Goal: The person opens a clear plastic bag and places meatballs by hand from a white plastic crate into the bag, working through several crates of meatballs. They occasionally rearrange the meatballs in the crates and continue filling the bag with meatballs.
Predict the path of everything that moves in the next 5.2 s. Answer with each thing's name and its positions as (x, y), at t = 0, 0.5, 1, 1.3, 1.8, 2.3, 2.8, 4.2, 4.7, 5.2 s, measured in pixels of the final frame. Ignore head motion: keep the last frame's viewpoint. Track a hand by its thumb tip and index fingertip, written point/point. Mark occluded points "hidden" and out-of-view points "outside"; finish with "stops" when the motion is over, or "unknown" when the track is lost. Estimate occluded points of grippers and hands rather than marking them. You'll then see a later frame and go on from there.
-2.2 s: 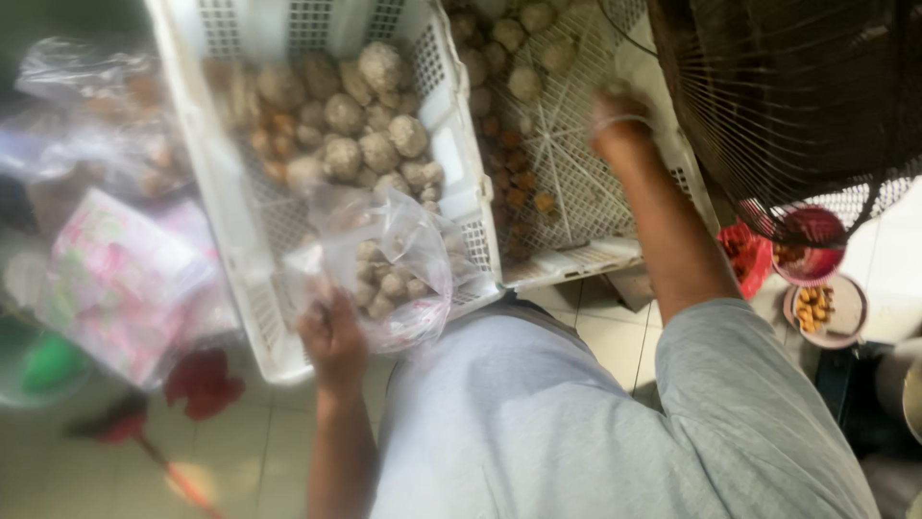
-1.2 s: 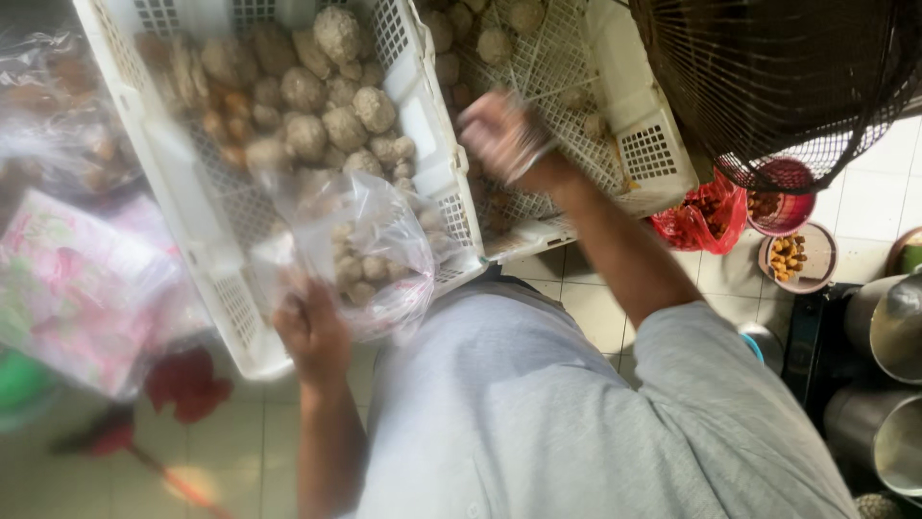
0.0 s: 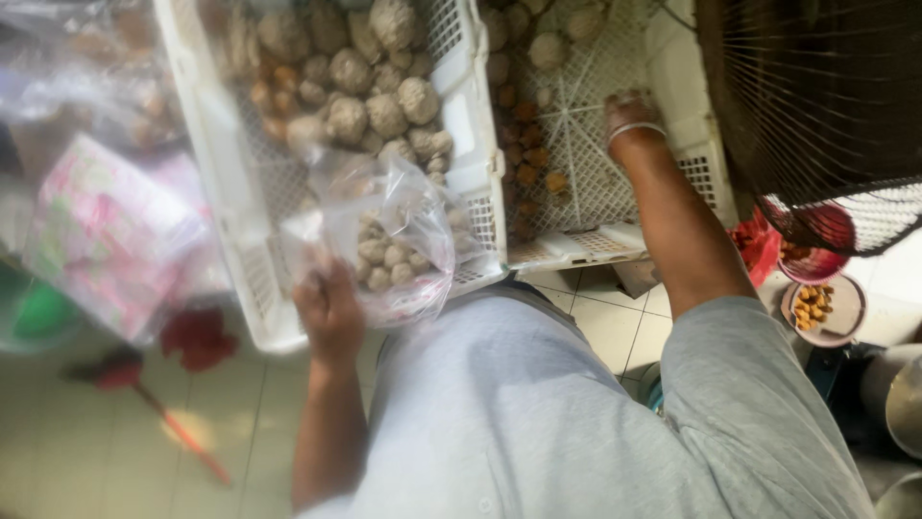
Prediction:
clear plastic bag: (380, 242) (373, 241) (381, 236) (380, 231) (384, 236) (347, 274) (283, 307) hidden hidden hidden
small pale meatball: (622, 107) (347, 247) hidden hidden hidden hidden hidden hidden hidden hidden
left hand: (336, 261)/(350, 271) (337, 256)/(352, 256) (336, 257)/(349, 265) (330, 255)/(335, 238) (318, 253)/(322, 221) (339, 322)/(358, 310) (291, 352)/(320, 362) unknown
right hand: (621, 134)/(612, 92) (454, 230)/(430, 195) (491, 43)/outside (558, 30)/outside (469, 184)/(471, 167) (389, 283)/(388, 270) (407, 385)/(403, 373) (584, 216)/(589, 208) (580, 214)/(584, 205) (567, 224)/(570, 218)

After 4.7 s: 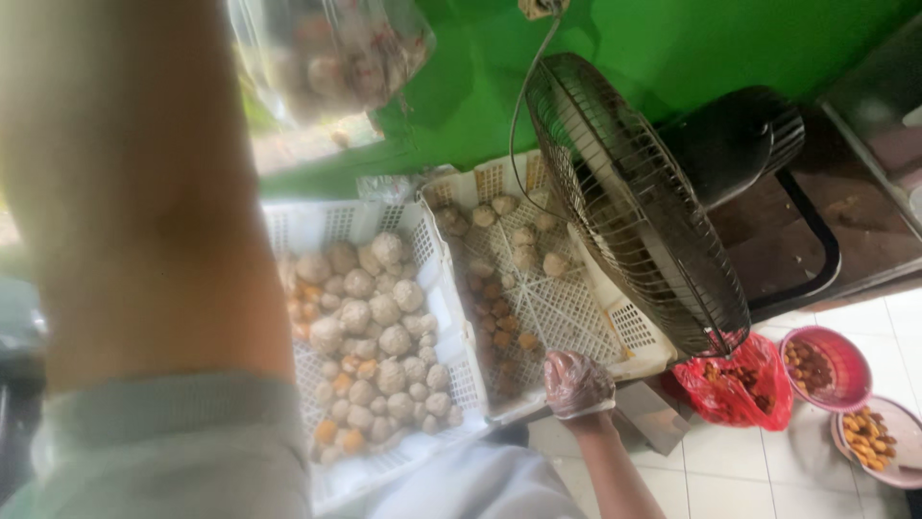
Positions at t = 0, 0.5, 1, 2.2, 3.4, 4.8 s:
right hand: (548, 362)/(549, 354) (542, 372)/(544, 367) (496, 358)/(495, 332) (516, 336)/(516, 325) (495, 299)/(503, 268) (516, 379)/(529, 378)

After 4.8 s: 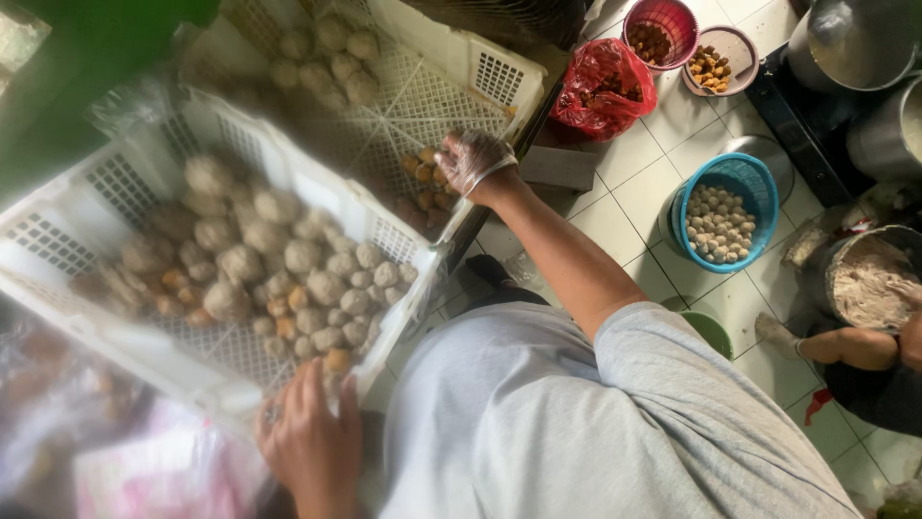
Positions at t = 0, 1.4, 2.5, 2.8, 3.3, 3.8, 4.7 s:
large rough meatball: (226, 300) (226, 300) (226, 300) (226, 300) (226, 300) (226, 300) (245, 324)
left hand: (346, 377)/(315, 360) (331, 330)/(311, 332) (295, 387)/(274, 380) stops
right hand: (438, 157)/(450, 150) (462, 115)/(451, 117) (319, 198)/(312, 191) (302, 260)/(285, 239) (296, 263)/(281, 233) (296, 262)/(284, 238) (258, 303)/(235, 312)

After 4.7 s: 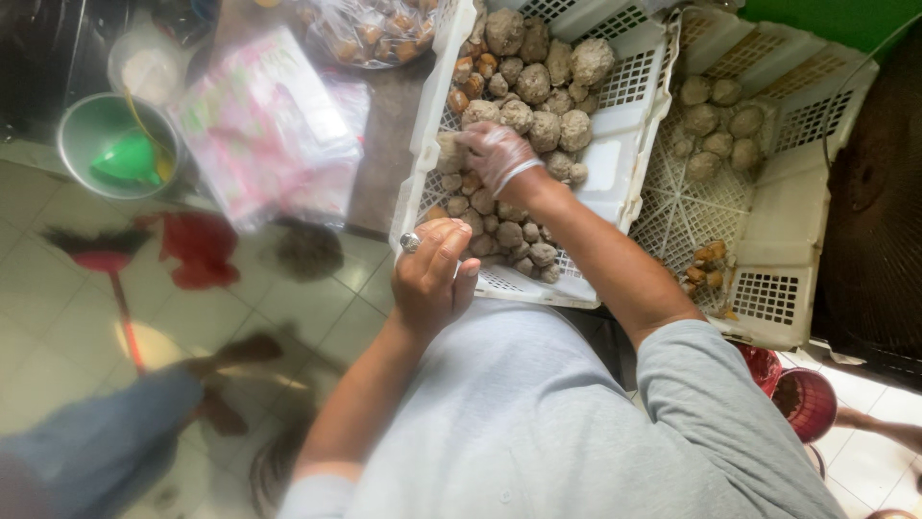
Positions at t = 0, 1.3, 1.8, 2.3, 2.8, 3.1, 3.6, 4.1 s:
large rough meatball: (543, 131) (543, 131) (546, 114) (527, 117) hidden hidden hidden hidden
left hand: (480, 254)/(469, 230) (483, 254)/(472, 230) (483, 255)/(472, 232) (497, 244)/(480, 224) (489, 248)/(476, 228) (278, 158)/(282, 143) outside outside
right hand: (474, 154)/(461, 137) (537, 144)/(541, 120) (534, 104)/(543, 93) (530, 137)/(528, 110) (592, 239)/(598, 228) (576, 251)/(587, 241) (569, 240)/(585, 228) (564, 243)/(583, 233)

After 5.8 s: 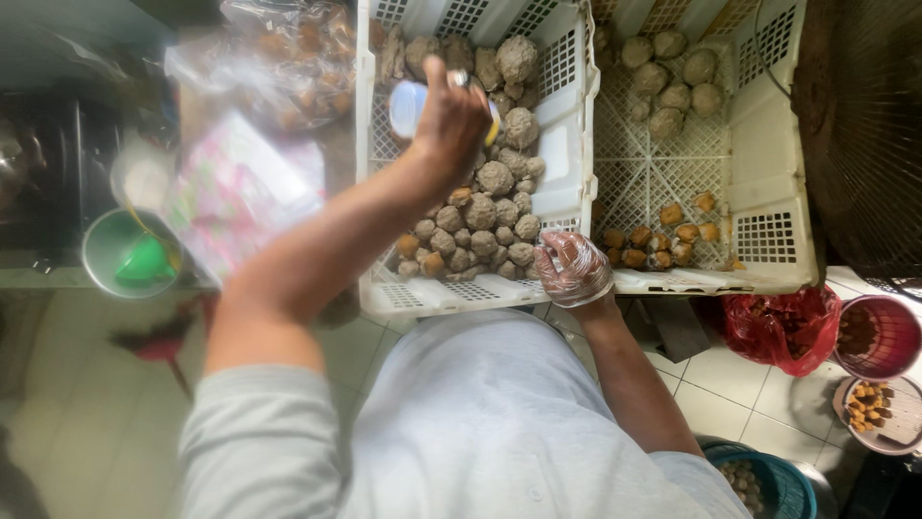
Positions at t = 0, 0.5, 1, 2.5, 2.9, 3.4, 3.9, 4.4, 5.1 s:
plastic squeeze bottle of oil: (439, 112) (366, 38) (280, 50) (162, 65) stops
large rough meatball: hidden hidden hidden hidden (473, 135) (473, 135) (439, 130) (395, 129) (389, 131)
left hand: (466, 129)/(454, 122) (390, 40)/(384, 24) (303, 82)/(244, 27) (390, 237)/(355, 190) (387, 231)/(357, 188) (385, 234)/(356, 192) (384, 234)/(355, 190) stops
right hand: (538, 249)/(545, 235) (536, 246)/(544, 233) (533, 242)/(541, 230) (459, 140)/(461, 119) (445, 87)/(456, 72) (487, 140)/(498, 114) (438, 107)/(444, 110) (400, 122)/(398, 100) (479, 109)/(492, 88)

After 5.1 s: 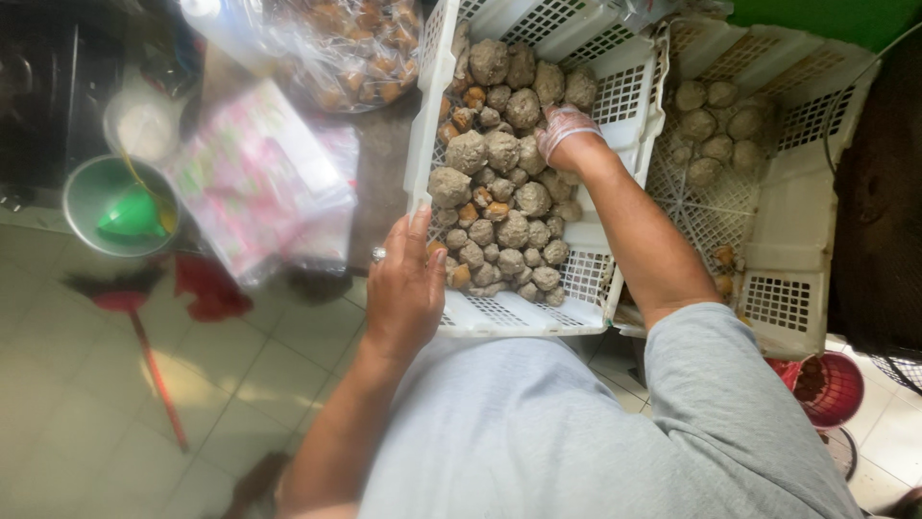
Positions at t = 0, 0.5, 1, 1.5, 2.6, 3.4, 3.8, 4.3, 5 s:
right hand: (534, 130)/(548, 109) (512, 136)/(539, 98) (486, 78)/(507, 30) (527, 122)/(544, 73) (493, 122)/(495, 111) (540, 221)/(521, 194) (537, 221)/(519, 193) (528, 153)/(551, 113) (515, 228)/(520, 193)

